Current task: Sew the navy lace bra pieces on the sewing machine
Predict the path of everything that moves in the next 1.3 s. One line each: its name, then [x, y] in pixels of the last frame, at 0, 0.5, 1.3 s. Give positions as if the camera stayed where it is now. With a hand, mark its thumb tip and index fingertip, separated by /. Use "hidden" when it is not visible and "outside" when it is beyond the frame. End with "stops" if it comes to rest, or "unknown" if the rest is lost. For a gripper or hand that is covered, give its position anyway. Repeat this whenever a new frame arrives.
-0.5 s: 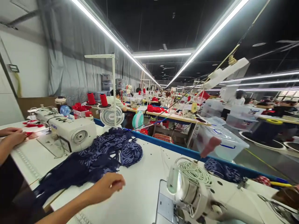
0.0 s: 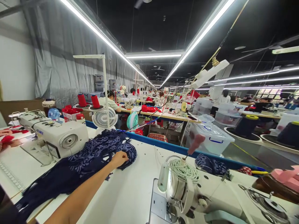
navy lace bra cup: [126, 154] [133, 192] [141, 208]
left hand: [130, 157]/[128, 155] [144, 185]/[141, 189] outside

